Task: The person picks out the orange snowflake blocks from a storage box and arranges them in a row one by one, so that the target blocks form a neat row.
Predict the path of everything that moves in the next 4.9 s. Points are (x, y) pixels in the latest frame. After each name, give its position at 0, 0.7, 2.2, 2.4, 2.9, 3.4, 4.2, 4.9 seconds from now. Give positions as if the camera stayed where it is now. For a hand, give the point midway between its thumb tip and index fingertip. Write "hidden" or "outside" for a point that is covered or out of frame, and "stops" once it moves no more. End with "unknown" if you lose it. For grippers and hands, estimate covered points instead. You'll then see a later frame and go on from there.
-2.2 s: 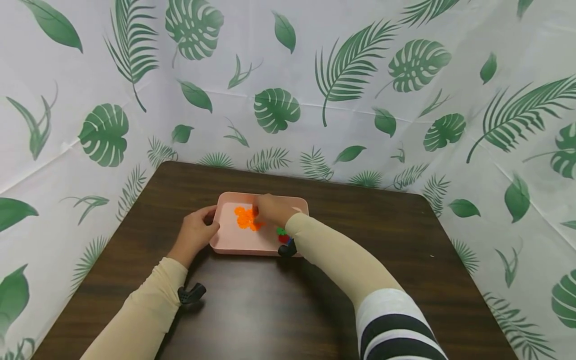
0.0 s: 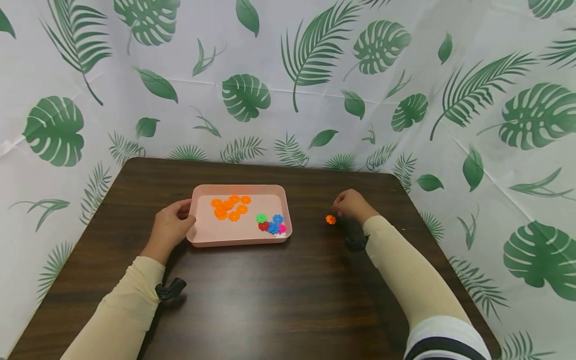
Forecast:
orange snowflake block: (220, 211) (220, 211) (245, 196) (280, 189) (341, 213) (341, 220) stops
right hand: (337, 208) (240, 197) (250, 193) (285, 187) (346, 210) (347, 218) (276, 190) (231, 204)

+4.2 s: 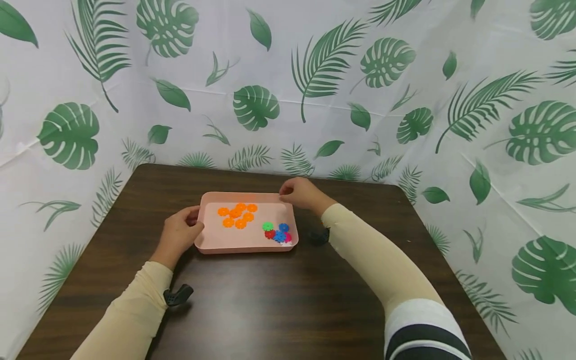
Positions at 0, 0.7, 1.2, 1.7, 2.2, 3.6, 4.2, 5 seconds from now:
orange snowflake block: (238, 211) (238, 211) (233, 210) (235, 209) (237, 209) (360, 223) (359, 231) (358, 231)
right hand: (284, 198) (238, 211) (237, 215) (239, 213) (242, 210) (366, 221) (364, 228) (304, 198)

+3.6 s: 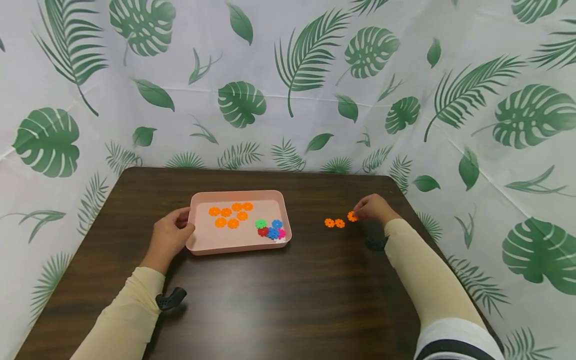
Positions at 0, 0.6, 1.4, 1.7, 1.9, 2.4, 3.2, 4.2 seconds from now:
orange snowflake block: (226, 212) (226, 212) (226, 212) (226, 212) (226, 212) (222, 211) (226, 211) (354, 204)
right hand: (357, 214) (356, 221) (294, 193) (249, 199) (231, 205) (229, 212) (230, 210) (357, 202)

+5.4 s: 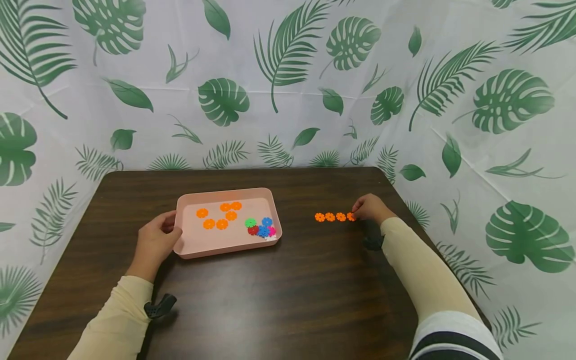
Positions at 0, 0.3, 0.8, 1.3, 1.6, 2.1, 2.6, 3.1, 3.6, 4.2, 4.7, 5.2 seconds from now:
orange snowflake block: (236, 205) (236, 205) (236, 205) (236, 205) (231, 207) (230, 208) (230, 208) (232, 209) (231, 209) (235, 209) (237, 209) (278, 194)
right hand: (356, 215) (357, 210) (318, 191) (243, 204) (232, 214) (234, 214) (236, 214) (236, 210) (237, 211) (242, 210) (242, 204) (283, 190)

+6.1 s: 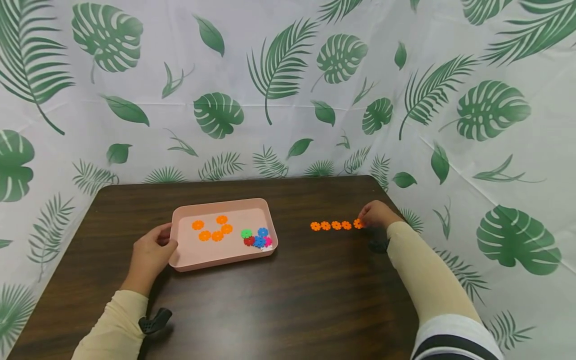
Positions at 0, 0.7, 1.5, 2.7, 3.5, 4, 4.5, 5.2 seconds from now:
orange snowflake block: (227, 229) (227, 229) (227, 229) (227, 229) (231, 227) (263, 205) (342, 201) (369, 224)
right hand: (364, 221) (362, 218) (267, 205) (232, 230) (235, 224) (268, 204) (346, 199) (372, 222)

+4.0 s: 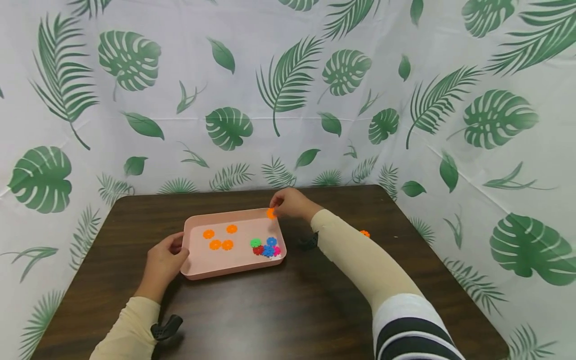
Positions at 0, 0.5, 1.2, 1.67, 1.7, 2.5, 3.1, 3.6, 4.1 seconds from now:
orange snowflake block: (271, 213) (349, 209) (376, 232) stops
right hand: (276, 211) (353, 207) (380, 230) (380, 228) (380, 228) (292, 199) (234, 228) (234, 230) (237, 227)

